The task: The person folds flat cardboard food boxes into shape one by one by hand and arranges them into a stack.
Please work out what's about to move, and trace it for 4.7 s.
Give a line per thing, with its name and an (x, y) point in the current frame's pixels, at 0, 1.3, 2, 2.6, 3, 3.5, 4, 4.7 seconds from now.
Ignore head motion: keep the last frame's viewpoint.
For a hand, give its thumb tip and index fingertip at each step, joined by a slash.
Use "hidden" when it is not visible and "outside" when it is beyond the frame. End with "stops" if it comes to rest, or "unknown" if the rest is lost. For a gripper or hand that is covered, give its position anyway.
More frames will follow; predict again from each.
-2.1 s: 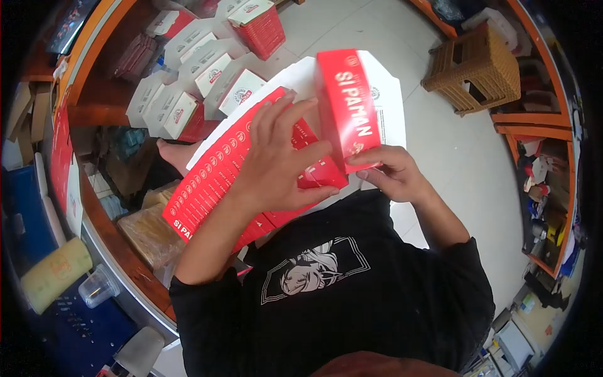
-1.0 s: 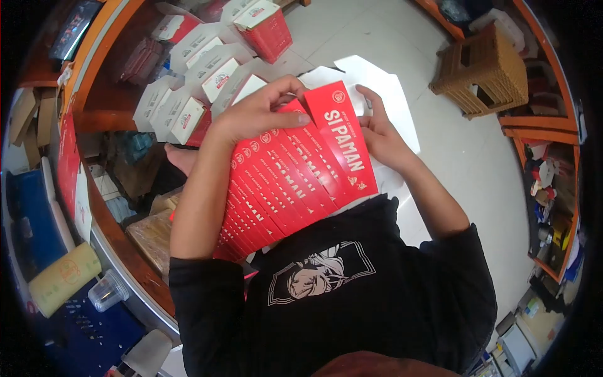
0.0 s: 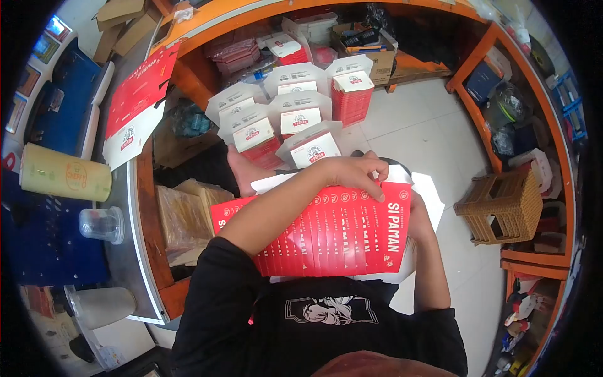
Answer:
red and white cardboard food box: (396, 224) (388, 232) (385, 233) (382, 239) (384, 239) (385, 238) (382, 233) (382, 234)
left hand: (380, 200)/(375, 183) (375, 194)/(376, 190) (381, 191)/(368, 191) (360, 202)/(343, 182) (341, 223)/(335, 203) (350, 220)/(341, 201) (344, 202)/(340, 180) (129, 98)/(125, 101)
right hand: (383, 205)/(384, 191) (391, 194)/(389, 193) (416, 211)/(409, 187) (371, 200)/(371, 175) (368, 198)/(368, 195) (382, 196)/(379, 179) (378, 199)/(374, 179) (400, 192)/(386, 183)

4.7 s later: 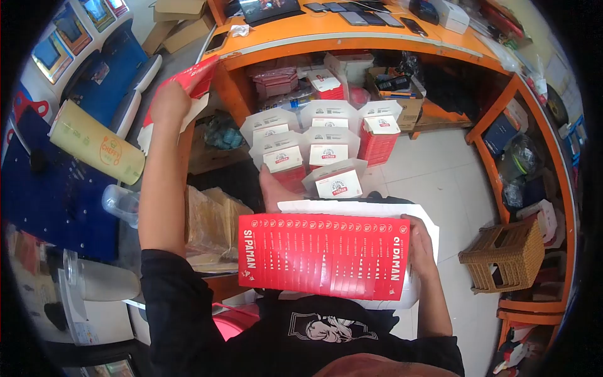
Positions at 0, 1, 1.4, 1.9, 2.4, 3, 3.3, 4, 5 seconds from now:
red and white cardboard food box: (399, 257) (367, 277) stops
red and white cardboard food box: (188, 92) (402, 147) (459, 126) (447, 146) (448, 162) (444, 121) (459, 123) (408, 178) (397, 166)
stack of nested red food boxes: (322, 254) (295, 267) stops
left hand: (185, 94)/(178, 95) (298, 83)/(345, 60) (397, 127)/(302, 49) (420, 139)/(416, 115) (420, 144)/(414, 114) (382, 172)/(380, 168) (390, 182)/(393, 167) (391, 229)/(394, 229) (379, 234)/(384, 234)
right hand: (416, 226)/(403, 219) (455, 204)/(469, 180) (539, 186)/(546, 176) (534, 163)/(542, 153) (476, 183)/(475, 160) (476, 166)/(497, 155) (446, 193)/(448, 170) (448, 213)/(467, 190) (430, 207)/(453, 171)

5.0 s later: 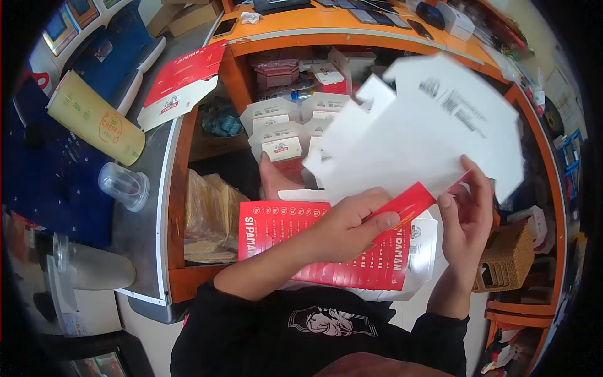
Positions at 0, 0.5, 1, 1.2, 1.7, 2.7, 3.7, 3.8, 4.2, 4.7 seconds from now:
red and white cardboard food box: (410, 156) (404, 176) (377, 183) (370, 170) (377, 216) (366, 154) (365, 156) (381, 184) (382, 204) (405, 170)
left hand: (397, 217)/(399, 219) (393, 229)/(396, 232) (381, 253)/(398, 235) (376, 235)/(389, 216) (382, 204)/(398, 184) (341, 118)/(350, 113) (363, 159)/(365, 148) (368, 174)/(373, 165) (378, 173)/(395, 160) (361, 150)/(410, 166)
right hand: (443, 193)/(464, 162) (412, 232)/(418, 201) (414, 246)/(401, 233) (406, 237)/(386, 216) (381, 231)/(387, 179) (381, 228)/(380, 218) (367, 235)/(388, 187) (372, 242)/(419, 149) (377, 244)/(425, 153) (406, 236)/(410, 182)

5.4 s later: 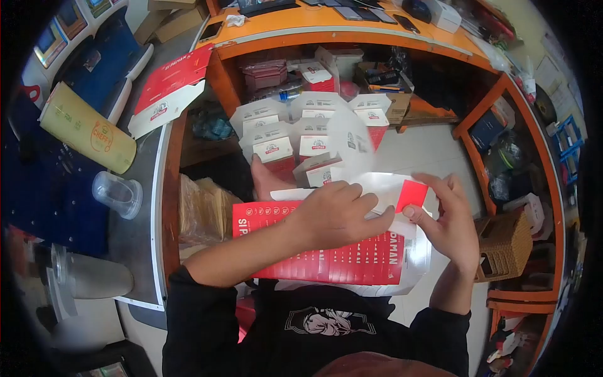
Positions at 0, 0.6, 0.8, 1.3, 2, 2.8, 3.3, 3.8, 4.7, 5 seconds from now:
red and white cardboard food box: (386, 193) (386, 189) (378, 204) (373, 207) (373, 155) (385, 150) (395, 140) (386, 147) (384, 225) (373, 210)
left hand: (368, 220)/(381, 209) (372, 227)/(355, 191) (369, 222)/(359, 206) (364, 222)/(362, 217) (363, 138)/(367, 131) (374, 126)/(381, 111) (392, 150)/(400, 130) (393, 178)/(391, 145) (386, 242)/(403, 212) (363, 202)/(383, 180)
right hand: (411, 212)/(421, 183) (420, 247)/(434, 233) (382, 227)/(393, 198) (393, 223)/(397, 201) (372, 209)/(396, 184) (385, 208)/(407, 186) (395, 203)/(404, 191) (395, 201)/(404, 193) (390, 261)/(414, 167) (387, 276)/(400, 183)

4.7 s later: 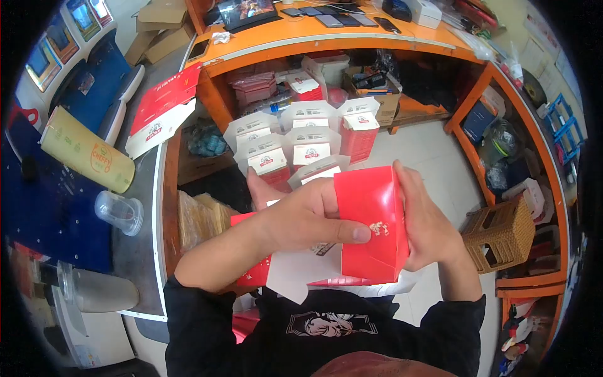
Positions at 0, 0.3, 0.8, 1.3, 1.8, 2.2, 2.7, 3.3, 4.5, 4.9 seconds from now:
red and white cardboard food box: (369, 221) (358, 208) (353, 218) (369, 183) (369, 166) (382, 165) (389, 156) (422, 233) (416, 227) (410, 235)
stack of nested red food boxes: (256, 269) (256, 269) (256, 269) (256, 269) (256, 269) (256, 269) (256, 269) (325, 243) stops
left hand: (369, 236)/(386, 207) (340, 199)/(363, 179) (316, 170)/(320, 150) (320, 144)/(328, 141) (320, 145)/(323, 138) (307, 151)/(325, 132) (367, 125)/(375, 119) (404, 206)/(391, 212) (403, 188)/(393, 201) (399, 187)/(394, 200)
right hand: (382, 257)/(393, 164) (382, 272)/(384, 180) (409, 251)/(371, 221) (422, 195)/(391, 192) (414, 179)/(416, 159) (418, 180)/(413, 165) (431, 212)/(447, 187) (407, 276)/(405, 272) (402, 267)/(397, 260) (399, 278)/(394, 272)

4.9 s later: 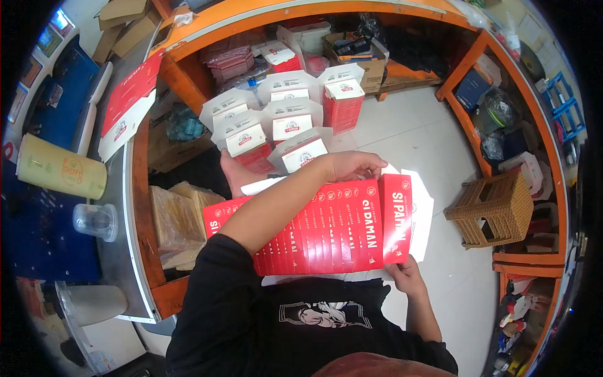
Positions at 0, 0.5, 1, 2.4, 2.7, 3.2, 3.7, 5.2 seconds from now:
red and white cardboard food box: (398, 219) (397, 223) (394, 225) (392, 227) (384, 224) (384, 229) (376, 227) (385, 233)
left hand: (383, 164)/(378, 179) (386, 170)/(377, 181) (388, 176)/(378, 183) (373, 194)/(375, 185) (373, 193)/(375, 183) (374, 186)/(352, 193) (369, 198)/(348, 196) (379, 191)/(359, 201)
right hand: (386, 264)/(381, 258) (399, 202)/(402, 190) (388, 192)/(382, 190) (395, 183)/(393, 189) (388, 180)/(382, 184) (406, 231)/(390, 214) (419, 188)/(395, 170) (362, 199)/(365, 184)

